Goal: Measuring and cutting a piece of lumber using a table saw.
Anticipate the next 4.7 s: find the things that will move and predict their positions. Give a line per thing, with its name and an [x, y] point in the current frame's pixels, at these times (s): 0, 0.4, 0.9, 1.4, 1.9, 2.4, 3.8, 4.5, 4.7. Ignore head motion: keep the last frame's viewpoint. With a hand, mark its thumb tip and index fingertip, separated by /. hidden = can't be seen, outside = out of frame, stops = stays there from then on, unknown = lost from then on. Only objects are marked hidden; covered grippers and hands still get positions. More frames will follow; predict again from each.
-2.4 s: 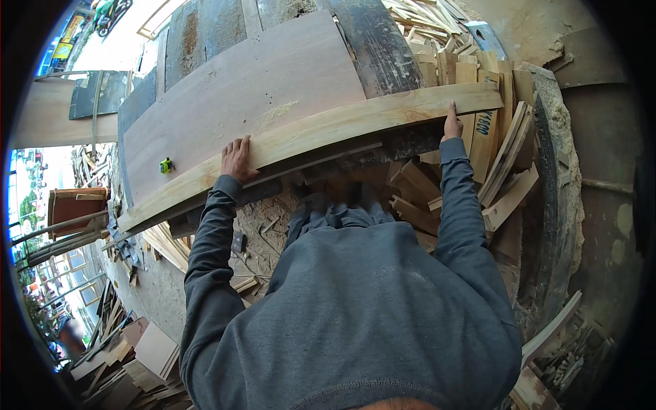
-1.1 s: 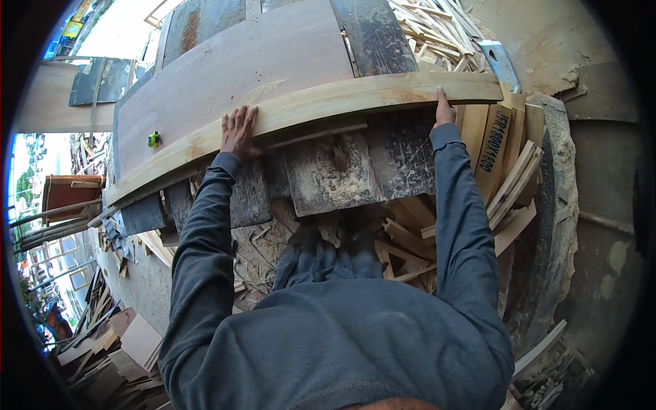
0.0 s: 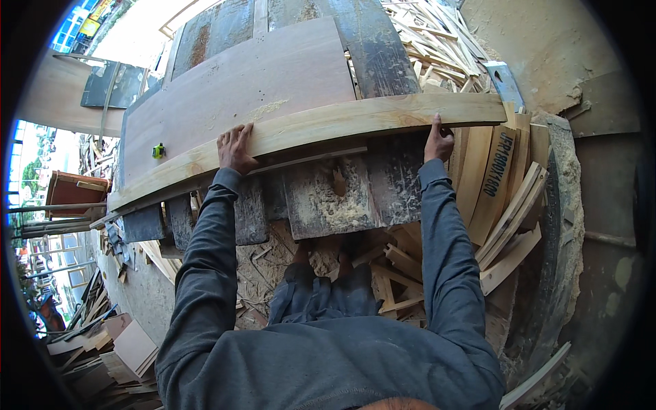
long pale lumber boards: [304, 126] [302, 129] [299, 143] [295, 127] [302, 119] [301, 112] [293, 71] [289, 79] [295, 111]
plywood saw sled: [246, 87] [245, 87] [244, 94] [245, 79] [250, 73] [250, 68] [248, 40] [241, 56] [240, 74]
left hand: [256, 157]/[251, 123] [274, 171]/[259, 132] [274, 173]/[264, 143] [276, 156]/[264, 126] unknown
right hand: [435, 115]/[441, 128] [446, 117]/[443, 127] [453, 127]/[453, 130] [451, 114]/[450, 115] [444, 96]/[444, 99] [442, 89]/[440, 92] [430, 57]/[428, 62] [434, 63]/[433, 67] [447, 103]/[445, 104]

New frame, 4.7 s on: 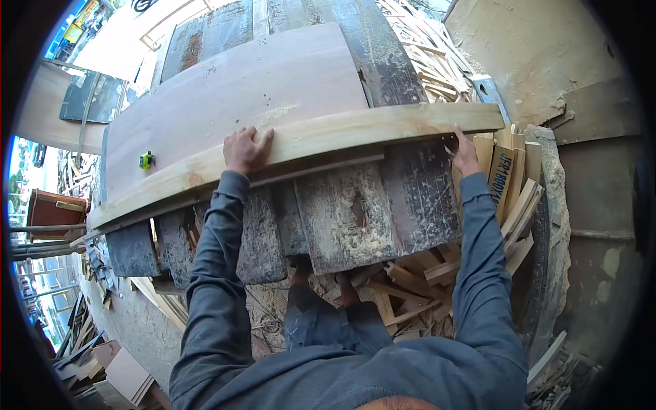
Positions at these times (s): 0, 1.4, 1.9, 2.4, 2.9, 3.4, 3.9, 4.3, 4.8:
long pale lumber boards: [302, 137] [267, 214] [288, 241] [289, 240] [327, 237] [326, 240] [322, 244] [315, 217] [316, 154]
plywood saw sled: [241, 94] [243, 157] [243, 157] [243, 157] [243, 157] [243, 157] [259, 183] [251, 157] [256, 109]
left hand: [270, 135]/[252, 143] [261, 231]/[252, 208] [286, 248]/[269, 240] [276, 269]/[269, 224] [261, 270]/[259, 236] [252, 270]/[250, 238] [278, 282]/[265, 245] [269, 256]/[259, 217] [249, 199]/[246, 158]
right hand: [452, 127]/[448, 128] [477, 156]/[473, 160] [482, 179]/[485, 180] [484, 186]/[475, 185] [473, 196]/[463, 194] [467, 200]/[460, 200] [468, 213]/[458, 205] [463, 190]/[456, 188] [450, 141]/[443, 151]

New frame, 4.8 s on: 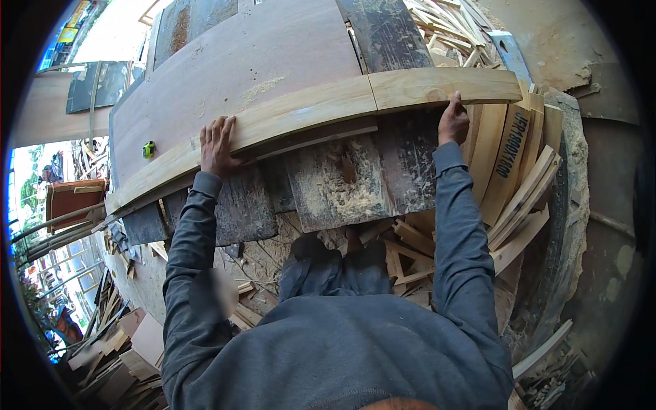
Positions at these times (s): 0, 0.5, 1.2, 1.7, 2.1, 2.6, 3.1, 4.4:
long pale lumber boards: [304, 108] [307, 107] [305, 113] [307, 117] [307, 114] [306, 115] [310, 116] [299, 79]
plywood saw sled: [238, 70] [238, 66] [243, 68] [242, 70] [243, 66] [241, 68] [245, 66] [242, 39]
left hand: [243, 156]/[234, 118] [249, 157]/[233, 115] [249, 165]/[235, 118] [236, 145]/[235, 118] [243, 147]/[236, 118] [250, 164]/[237, 118] [249, 160]/[238, 116] [239, 125]/[233, 82]
right hand: [456, 93]/[451, 104] [459, 94]/[455, 104] [463, 95]/[456, 100] [464, 94]/[456, 106] [464, 93]/[458, 105] [462, 91]/[455, 107] [461, 92]/[458, 93] [447, 57]/[443, 58]

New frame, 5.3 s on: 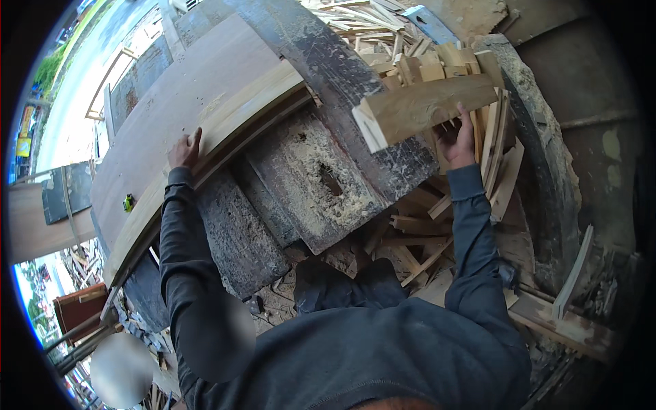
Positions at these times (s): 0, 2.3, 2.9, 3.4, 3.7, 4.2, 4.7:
long pale lumber boards: [200, 140] [285, 189] stops
plywood saw sled: [184, 108] [209, 170] stops
short lumber offcut: [425, 110] [493, 75] stops
green tape measure: [128, 203] [156, 260] [250, 303] [271, 258] [234, 223] [229, 225] [227, 228]
black marking pen: hidden hidden [285, 245] [447, 90] [443, 76] [442, 75] [384, 121]
left hand: [205, 138]/[189, 137] [164, 258]/[157, 250] [273, 269]/[264, 241] [279, 239]/[276, 236] [241, 212]/[238, 215] [236, 211]/[231, 213] [234, 214]/[230, 215]

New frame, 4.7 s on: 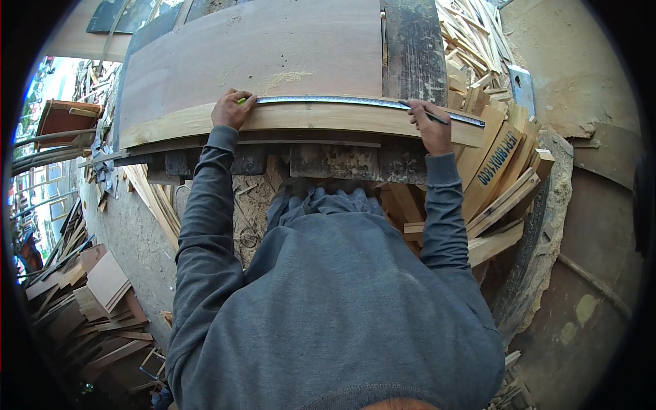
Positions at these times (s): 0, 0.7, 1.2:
black marking pen: [428, 114] [353, 91] [353, 92]
right hand: [414, 103]/[410, 105] [338, 91]/[340, 91] [338, 92]/[341, 93]

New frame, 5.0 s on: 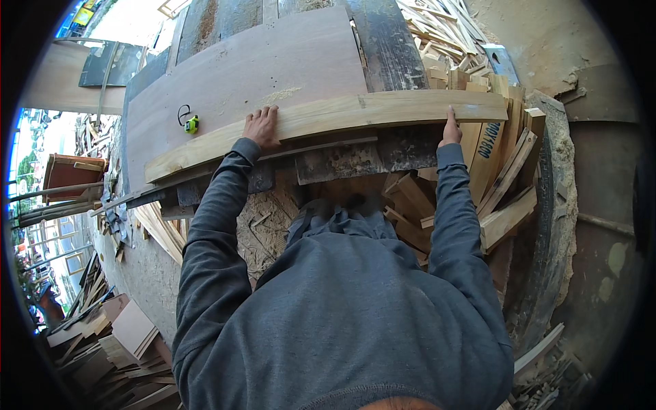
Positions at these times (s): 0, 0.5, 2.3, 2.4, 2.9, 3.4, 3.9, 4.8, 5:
long pale lumber boards: [323, 115] [323, 117] [318, 81] [318, 77] [314, 57] [311, 51] [311, 39] [320, 44] [319, 81]
plywood saw sled: [251, 72] [252, 61] [256, 38] [256, 36] [255, 21] [254, 17] [255, 11] [264, 19] [257, 52]
left hand: [276, 143]/[273, 108] [290, 155]/[280, 111] [285, 115]/[280, 76] [285, 112]/[280, 73] [283, 93]/[279, 55] [283, 83]/[278, 47] [282, 71]/[278, 36] [280, 44]/[269, 51] [285, 77]/[271, 84]
right hand: [448, 106]/[449, 111] [449, 111]/[448, 116] [422, 117]/[440, 112] [422, 117]/[440, 111] [421, 116]/[439, 110] [421, 115]/[439, 109] [421, 117]/[439, 110] [423, 112]/[440, 108] [441, 109]/[447, 112]

